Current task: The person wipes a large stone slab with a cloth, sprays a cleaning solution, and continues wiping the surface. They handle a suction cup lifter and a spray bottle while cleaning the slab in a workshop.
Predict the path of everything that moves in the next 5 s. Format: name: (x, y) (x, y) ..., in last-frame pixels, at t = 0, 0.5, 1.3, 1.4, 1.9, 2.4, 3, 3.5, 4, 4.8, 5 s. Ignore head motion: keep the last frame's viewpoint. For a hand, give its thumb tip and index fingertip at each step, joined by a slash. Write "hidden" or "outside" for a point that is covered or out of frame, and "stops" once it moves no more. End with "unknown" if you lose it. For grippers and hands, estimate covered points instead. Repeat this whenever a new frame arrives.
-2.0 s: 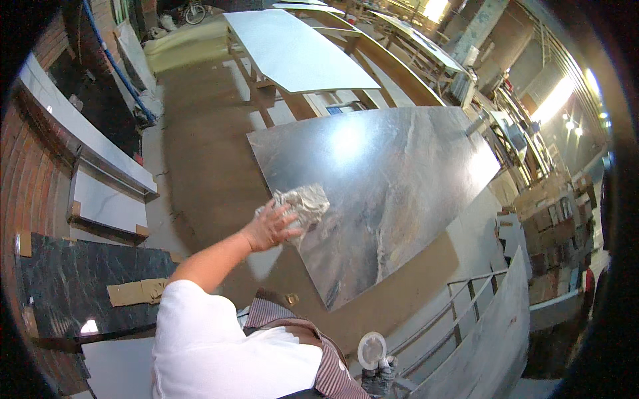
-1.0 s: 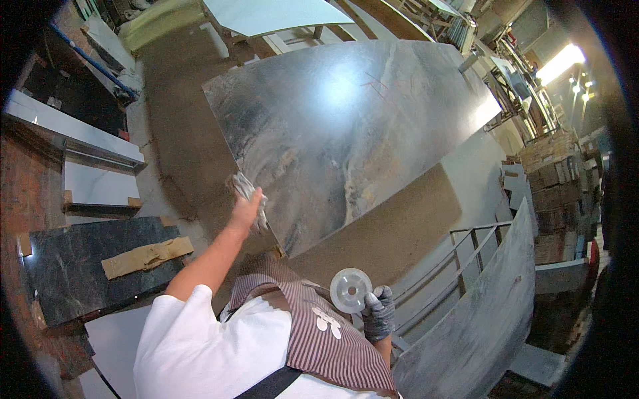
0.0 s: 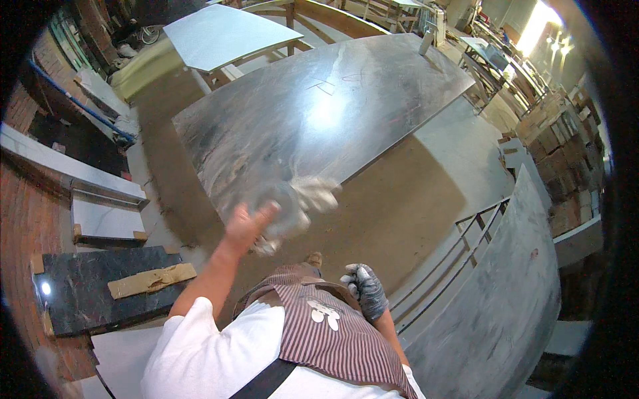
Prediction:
crumpled off-white cloth: (305, 202) (271, 133) (266, 131) (267, 131) (266, 131) (268, 131) (268, 132) (264, 135) (274, 134) (288, 132) (288, 132)
round translucent plastic disc: (275, 208) (281, 154) (282, 152) (283, 151) (282, 152) (281, 153) (279, 153) (278, 154) (292, 152) (307, 147) (307, 149)
left hand: (275, 207)/(276, 201) (283, 155)/(271, 149) (285, 153)/(275, 150) (285, 152)/(275, 150) (284, 152)/(272, 150) (282, 153)/(269, 148) (280, 153)/(267, 149) (281, 152)/(267, 151) (294, 151)/(282, 153) (309, 147)/(299, 148) (309, 148)/(298, 148)
right hand: (355, 273)/(350, 271) (343, 229)/(337, 229) (315, 228)/(313, 236) (316, 227)/(314, 235) (323, 222)/(322, 226) (345, 228)/(335, 221) (353, 215)/(347, 213) (358, 196)/(357, 198) (362, 190)/(361, 190) (360, 183)/(358, 183) (363, 179)/(362, 180)

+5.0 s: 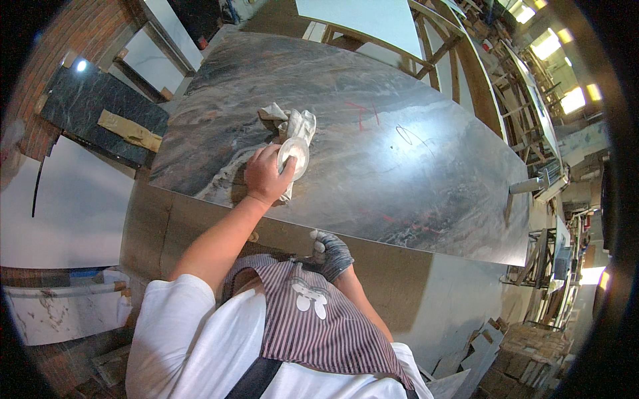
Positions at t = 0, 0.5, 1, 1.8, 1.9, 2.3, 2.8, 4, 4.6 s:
crumpled off-white cloth: (293, 128) (293, 127) (293, 127) (291, 128) (291, 127) (279, 127) (328, 178) (393, 217) (421, 237)
round translucent plastic disc: (293, 159) (290, 156) (286, 156) (278, 156) (278, 155) (269, 156) (316, 196) (382, 231) (412, 251)
left hand: (294, 159)/(286, 151) (291, 157)/(281, 149) (290, 156)/(280, 147) (280, 156)/(267, 146) (279, 154)/(266, 147) (273, 153)/(261, 149) (318, 194)/(301, 189) (387, 232)/(367, 222) (417, 253)/(400, 243)
right hand: (317, 234)/(316, 234) (342, 234)/(339, 236) (365, 248)/(363, 245) (398, 251)/(397, 252) (401, 253)/(400, 254) (413, 256)/(412, 257) (414, 256)/(412, 255) (442, 258)/(441, 260) (457, 260)/(458, 262)

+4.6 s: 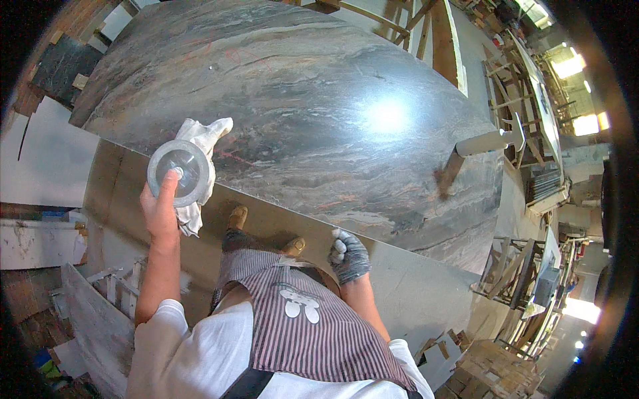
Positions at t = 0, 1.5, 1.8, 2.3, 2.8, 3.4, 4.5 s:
crumpled off-white cloth: (202, 160) (359, 245) (387, 218) (401, 224) (329, 192) (93, 138) (178, 162)
round translucent plastic disc: (179, 173) (351, 248) (398, 257) (425, 208) (427, 151) (329, 112) (283, 110)
left hand: (168, 171)/(168, 161) (352, 249)/(349, 240) (397, 260)/(393, 245) (389, 240)/(397, 224) (313, 222)/(317, 193) (91, 151)/(86, 157) (193, 170)/(183, 158)
right hand: (338, 230)/(337, 232) (371, 259)/(384, 235) (424, 249)/(417, 243) (441, 213)/(433, 205) (423, 185)/(433, 170) (364, 124)/(352, 123) (368, 86)/(357, 92)

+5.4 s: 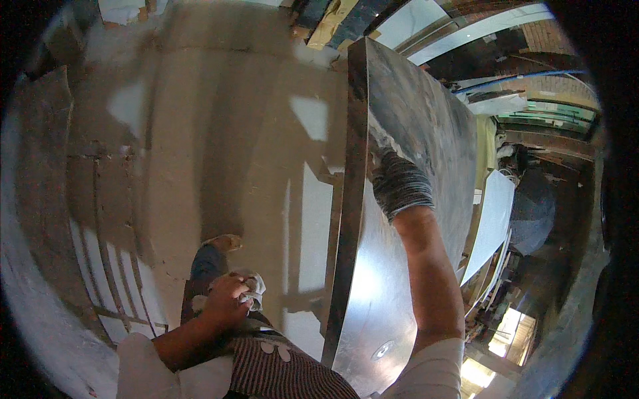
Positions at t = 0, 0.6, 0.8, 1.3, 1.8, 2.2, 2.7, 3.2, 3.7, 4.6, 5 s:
crumpled off-white cloth: (249, 288) (246, 286) (241, 286) (239, 288) (239, 297) (239, 307) (232, 321) (236, 337) (315, 371) (341, 217) (283, 77)
left hand: (248, 303)/(248, 288) (246, 301)/(247, 285) (242, 302)/(243, 284) (239, 303)/(239, 286) (241, 314)/(235, 300) (238, 321)/(234, 310) (233, 335)/(229, 325) (238, 348)/(235, 340) (318, 383)/(330, 384) (334, 252)/(356, 250) (296, 72)/(300, 54)
right hand: (377, 164)/(380, 156) (380, 156)/(381, 153) (387, 172)/(386, 166) (382, 186)/(384, 182) (375, 223)/(377, 215) (363, 269)/(370, 257) (358, 307)/(362, 296) (337, 363)/(340, 354) (373, 385)/(366, 380) (325, 349)/(326, 338) (293, 346)/(299, 335)

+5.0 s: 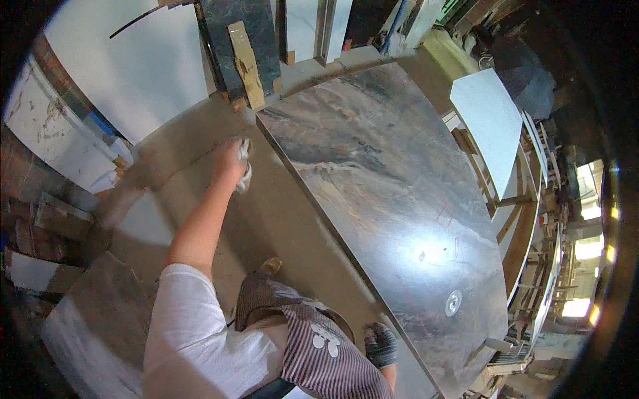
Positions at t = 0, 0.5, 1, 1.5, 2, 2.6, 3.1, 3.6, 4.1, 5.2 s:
crumpled off-white cloth: (243, 165) (225, 249) (250, 85) (345, 105) (376, 113) stops
left hand: (247, 156)/(241, 141) (223, 234)/(216, 219) (246, 86)/(257, 66) (342, 125)/(359, 124) (365, 127)/(381, 134) stops
right hand: (367, 337)/(368, 327) (357, 311)/(355, 303) (313, 265)/(314, 261) (300, 230)/(300, 229) (318, 230)/(323, 231) (314, 224)/(316, 228) (318, 230)/(322, 233) (316, 229)/(319, 233) (298, 207)/(300, 210) (317, 226)/(319, 232)

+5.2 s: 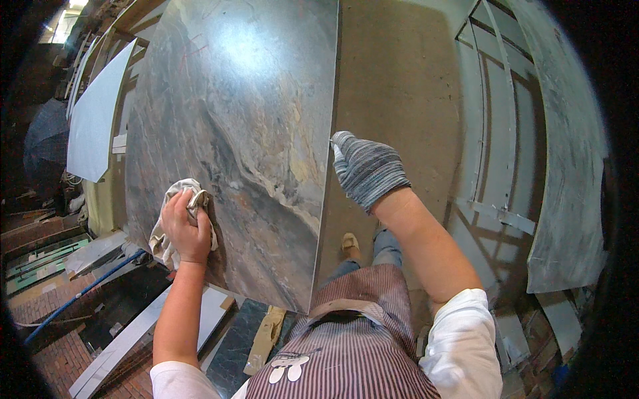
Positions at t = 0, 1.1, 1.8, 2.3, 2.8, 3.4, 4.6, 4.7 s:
crumpled off-white cloth: (182, 217) hidden (180, 216) (182, 216) (190, 207) (301, 105) (243, 188) (240, 158)
right hand: (339, 152)/(341, 144) (339, 202)/(342, 198) (331, 258)/(335, 252) (322, 297)/(326, 292) (360, 311)/(361, 308) (372, 293)/(371, 291) (436, 201)/(434, 200) (442, 191)/(438, 188)

